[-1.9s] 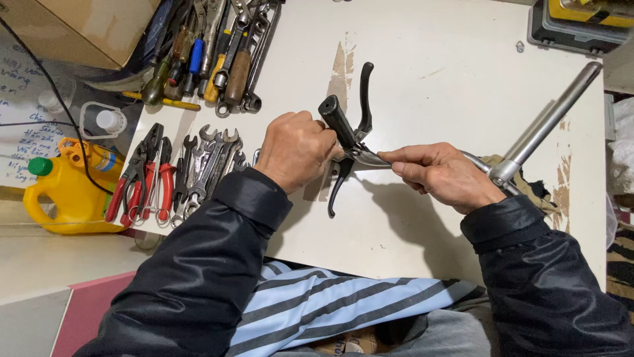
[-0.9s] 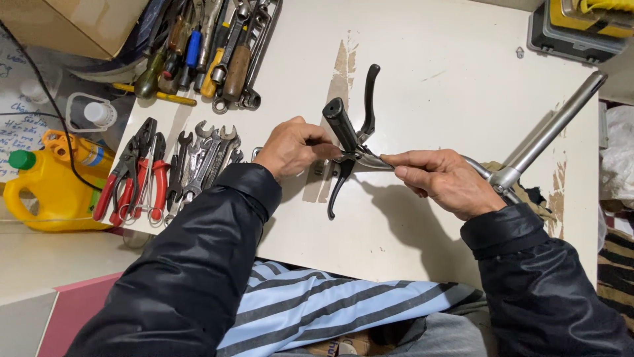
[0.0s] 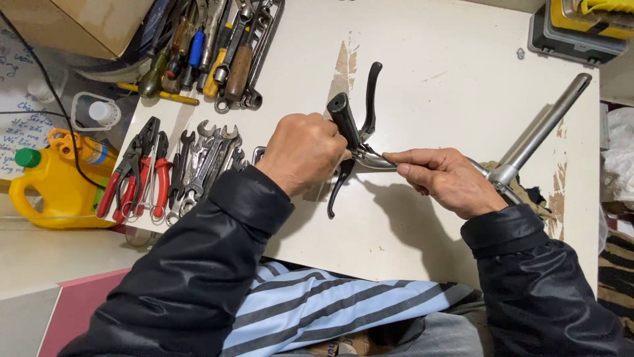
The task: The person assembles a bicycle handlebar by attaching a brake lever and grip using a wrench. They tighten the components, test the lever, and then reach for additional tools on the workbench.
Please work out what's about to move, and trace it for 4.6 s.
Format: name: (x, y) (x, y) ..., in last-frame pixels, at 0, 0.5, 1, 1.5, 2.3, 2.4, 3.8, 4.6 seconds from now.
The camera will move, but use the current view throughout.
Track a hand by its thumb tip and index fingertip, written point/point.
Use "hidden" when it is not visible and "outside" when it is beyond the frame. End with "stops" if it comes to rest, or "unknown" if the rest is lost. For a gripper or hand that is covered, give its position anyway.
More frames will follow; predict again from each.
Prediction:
left hand: (346, 145)/(330, 153) (353, 145)/(353, 154) (350, 148)/(331, 146) (336, 152)/(334, 152) (337, 137)/(334, 148) (336, 137)/(333, 148) (338, 151)/(320, 150) (341, 140)/(318, 141)

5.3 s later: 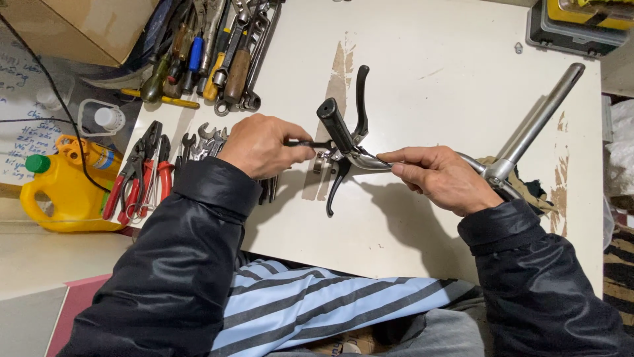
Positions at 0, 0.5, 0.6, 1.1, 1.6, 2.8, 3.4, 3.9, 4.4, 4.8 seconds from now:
silver combination wrench: (297, 143) (324, 151) (320, 152) hidden hidden hidden (337, 157) (334, 154) hidden hidden
left hand: (310, 146)/(309, 145) (326, 158)/(323, 159) (327, 158)/(322, 159) (334, 154)/(329, 160) (330, 144)/(329, 157) (336, 147)/(335, 155) (335, 159)/(322, 162) (328, 160)/(326, 160) (341, 153)/(337, 160) (337, 153)/(337, 157)

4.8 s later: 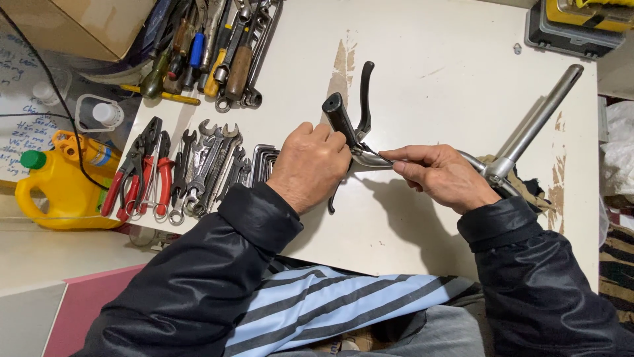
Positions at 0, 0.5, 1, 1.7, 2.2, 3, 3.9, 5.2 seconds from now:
left hand: (339, 151)/(339, 155) (325, 160)/(325, 166) (334, 148)/(332, 156) (363, 155)/(363, 162) (367, 148)/(368, 159) (338, 155)/(337, 150) (333, 159)/(325, 159) (324, 159)/(331, 160)

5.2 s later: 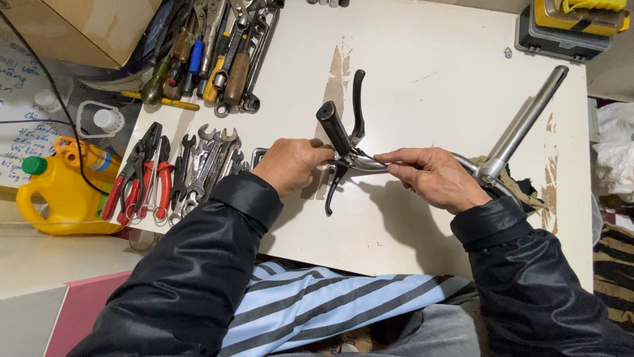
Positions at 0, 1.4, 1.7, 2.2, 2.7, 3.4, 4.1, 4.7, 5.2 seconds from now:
silver combination wrench: (334, 159) hidden (332, 155) (335, 174) (305, 196) hidden hidden hidden (305, 193)
left hand: (322, 161)/(330, 162) (336, 152)/(337, 155) (327, 161)/(320, 161) (333, 182)/(335, 181) (308, 195)/(307, 191) (357, 157)/(353, 165) (351, 151)/(357, 158) stops

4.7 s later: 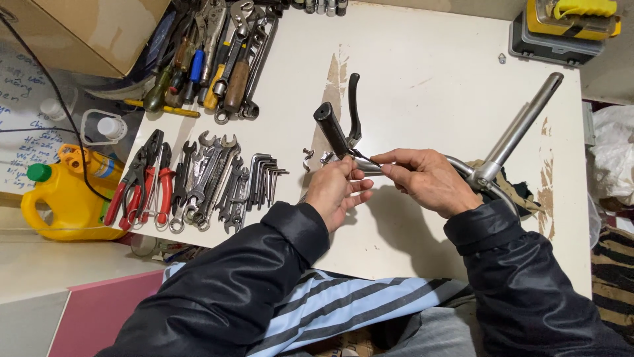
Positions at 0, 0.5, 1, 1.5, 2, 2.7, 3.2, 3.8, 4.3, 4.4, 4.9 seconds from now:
silver bicycle handlebar with stem, black grip and brake lever: (456, 163) (456, 164) (454, 165) (455, 165) (453, 163) (455, 165) (454, 164) (441, 161) stops
small black open-end wrench: (368, 160) (368, 162) (366, 162) (367, 161) (367, 162) (368, 161) (375, 149) (372, 136) (366, 135) stops
right hand: (386, 169)/(374, 161) (384, 172)/(374, 164) (384, 171)/(373, 163) (383, 171)/(373, 164) (383, 171)/(373, 164) (384, 173)/(375, 163) (396, 159)/(389, 164) (342, 145)/(346, 157) (341, 148)/(345, 161) (343, 147)/(347, 159) (339, 150)/(343, 162)

